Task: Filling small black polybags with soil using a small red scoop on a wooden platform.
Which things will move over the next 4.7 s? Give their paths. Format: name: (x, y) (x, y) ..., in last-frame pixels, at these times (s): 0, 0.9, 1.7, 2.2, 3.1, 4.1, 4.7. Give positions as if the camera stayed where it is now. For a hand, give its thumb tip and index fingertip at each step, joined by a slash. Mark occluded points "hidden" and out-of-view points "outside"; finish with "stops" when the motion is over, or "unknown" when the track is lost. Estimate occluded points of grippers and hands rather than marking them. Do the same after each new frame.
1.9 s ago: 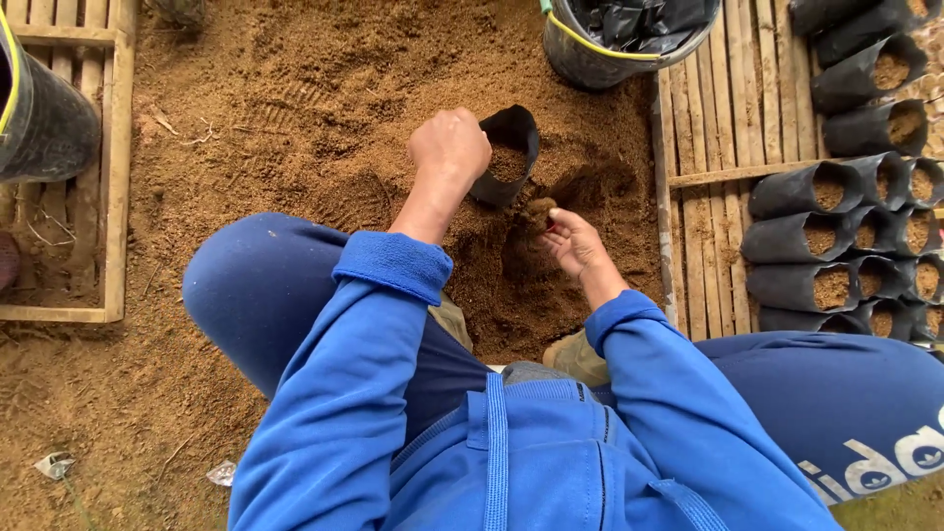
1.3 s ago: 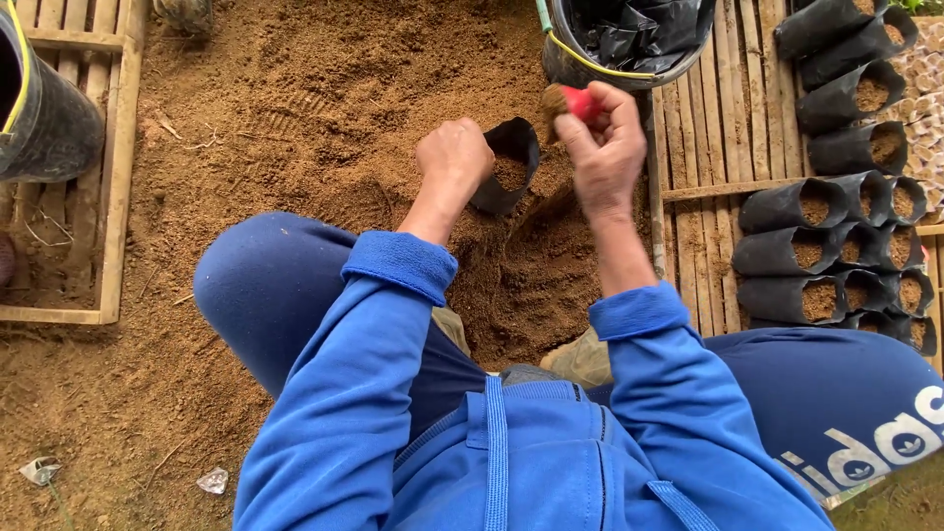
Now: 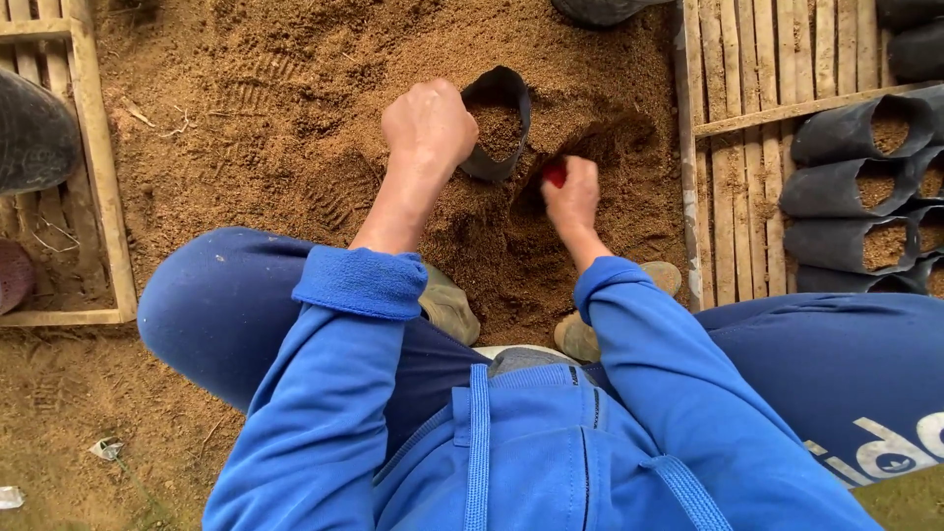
small red scoop: (555, 174) (562, 145) (584, 82) (604, 170) (524, 227) (488, 131) (578, 209)
left hand: (449, 112)/(439, 114) (453, 118)/(444, 114) (445, 111)/(446, 119) (478, 110)/(441, 107) (445, 103)/(442, 121) (455, 118)/(444, 118) (483, 121)/(452, 122)
right hand: (547, 181)/(563, 159) (585, 126)/(584, 116) (583, 85)/(612, 56) (591, 166)/(614, 158) (520, 223)/(528, 215) (493, 129)/(509, 91) (565, 203)/(587, 199)

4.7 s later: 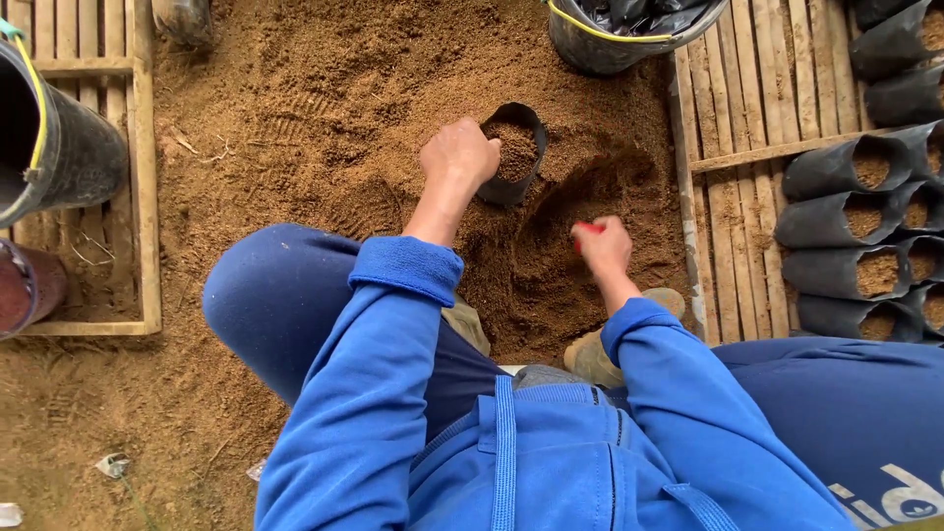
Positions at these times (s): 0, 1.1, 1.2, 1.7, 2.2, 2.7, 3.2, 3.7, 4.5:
small red scoop: (586, 233) (579, 182) (587, 149) (557, 118) (555, 120) (577, 194) (551, 252) stops
left hand: (500, 149)/(472, 150) (495, 137)/(464, 148) (492, 137)/(463, 144) (488, 138)/(466, 138) (499, 140)/(472, 142) (490, 145)/(469, 145) (480, 140)/(461, 148) (459, 147)/(457, 159) (463, 153)/(464, 162)
right hand: (572, 229)/(594, 227) (588, 170)/(590, 166) (600, 140)/(607, 135) (539, 125)/(561, 101) (551, 126)/(572, 100) (581, 183)/(591, 187) (540, 136)/(549, 165) (547, 140)/(549, 164) (546, 130)/(560, 151)

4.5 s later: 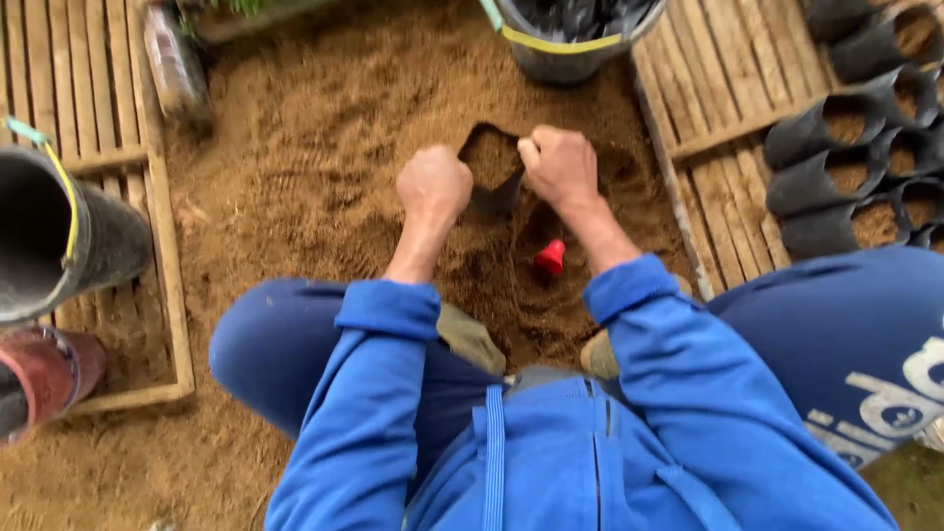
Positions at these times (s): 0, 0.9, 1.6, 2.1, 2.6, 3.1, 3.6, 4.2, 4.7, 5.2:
small black polybag: (491, 168) (487, 175) (486, 171) (488, 173) (487, 173) (496, 157) outside (724, 219) (800, 142) (793, 142)
left hand: (448, 176)/(451, 184) (449, 175)/(443, 183) (438, 178)/(444, 184) (465, 178)/(441, 185) (459, 184)/(440, 190) (452, 156)/(451, 169) outside/(672, 25) (701, 196)/(696, 210) (767, 131)/(755, 146) (804, 129)/(756, 139)
right hand: (521, 143)/(538, 161) (522, 150)/(530, 165) (519, 153)/(532, 174) (515, 160)/(531, 178) (519, 157)/(524, 169) (533, 134)/(534, 146) (768, 9)/(779, 34) (746, 225)/(747, 250) (823, 161)/(806, 185) (724, 195)/(716, 198)

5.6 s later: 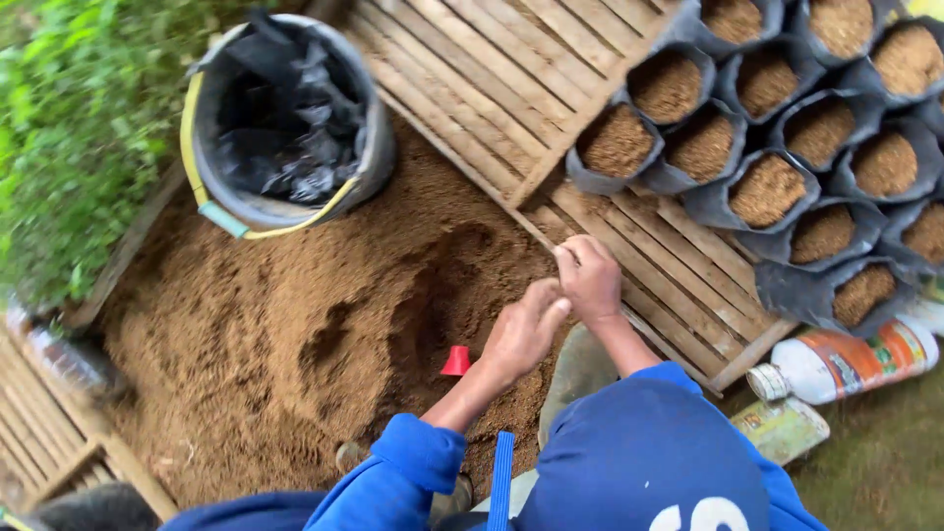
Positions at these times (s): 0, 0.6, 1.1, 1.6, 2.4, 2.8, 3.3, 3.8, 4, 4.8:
small black polybag: hidden hidden hidden hidden hidden hidden (266, 168) (134, 368) (192, 386) (230, 434)
left hand: (569, 305)/(561, 288) (359, 494)/(354, 426) (260, 482)/(249, 440) (276, 486)/(275, 450) (252, 441)/(267, 433) (252, 430)/(266, 420) (213, 420)/(212, 419) (166, 434)/(185, 418) (184, 456)/(204, 448) (212, 434)/(236, 452)
right hand: (558, 247)/(560, 251) (462, 314)/(454, 292) (368, 455)/(378, 414) (341, 408)/(346, 383) (319, 168)/(308, 136) (340, 153)/(342, 158) (234, 141)/(247, 132) (110, 303)/(117, 284) (193, 311)/(197, 274) (254, 420)/(265, 423)

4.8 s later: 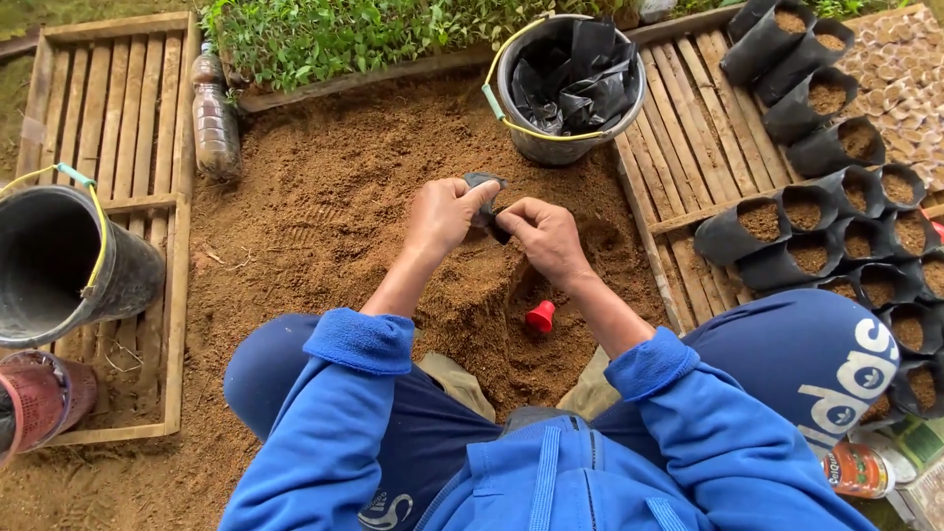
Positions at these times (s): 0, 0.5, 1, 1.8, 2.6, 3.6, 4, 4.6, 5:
small red scoop: (540, 316) (540, 316) (540, 316) (540, 316) (540, 316) (540, 316) (535, 317) (519, 319) (541, 290)
small black polybag: (488, 207) (496, 214) (508, 212) (515, 226) (513, 247) (504, 232) (492, 223) (490, 215) (489, 216)
left hand: (509, 188)/(488, 219) (494, 207)/(483, 210) (515, 212)/(506, 219) (493, 235)/(497, 220) (476, 236)/(482, 232) (468, 238)/(483, 239) (452, 239)/(474, 230) (451, 226)/(468, 222) (447, 226)/(464, 226)
right hand: (501, 212)/(499, 221) (518, 193)/(517, 202) (520, 207)/(521, 213) (546, 214)/(534, 209) (547, 236)/(539, 237) (544, 200)/(540, 196) (530, 321)/(535, 297) (516, 321)/(524, 316) (539, 299)/(551, 285)

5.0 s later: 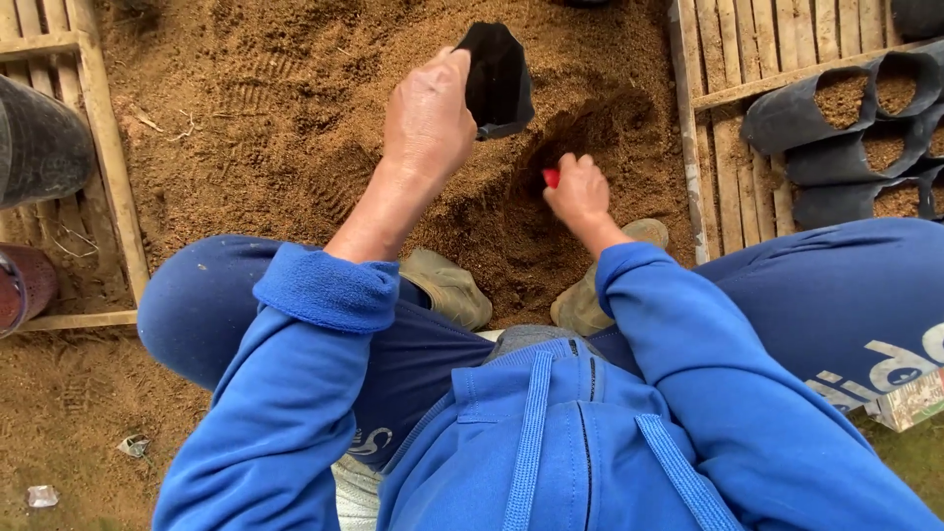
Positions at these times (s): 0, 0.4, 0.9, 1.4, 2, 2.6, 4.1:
small red scoop: (552, 177) (523, 206) (572, 110) (509, 95) (604, 149) (525, 193) (496, 107)
small black polybag: (497, 81) (505, 112) (509, 105) (490, 103) stops
left hand: (439, 95)/(463, 96) (471, 112)/(476, 117) (465, 112)/(480, 116) (473, 109)/(472, 94) (447, 110)/(464, 108) (457, 105)/(467, 98) (486, 110)/(482, 96)
right hand: (548, 188)/(564, 171) (517, 218)/(524, 210) (577, 116)/(579, 102) (506, 119)/(517, 75) (591, 145)/(616, 138) (517, 201)/(532, 186) (490, 120)/(510, 84)

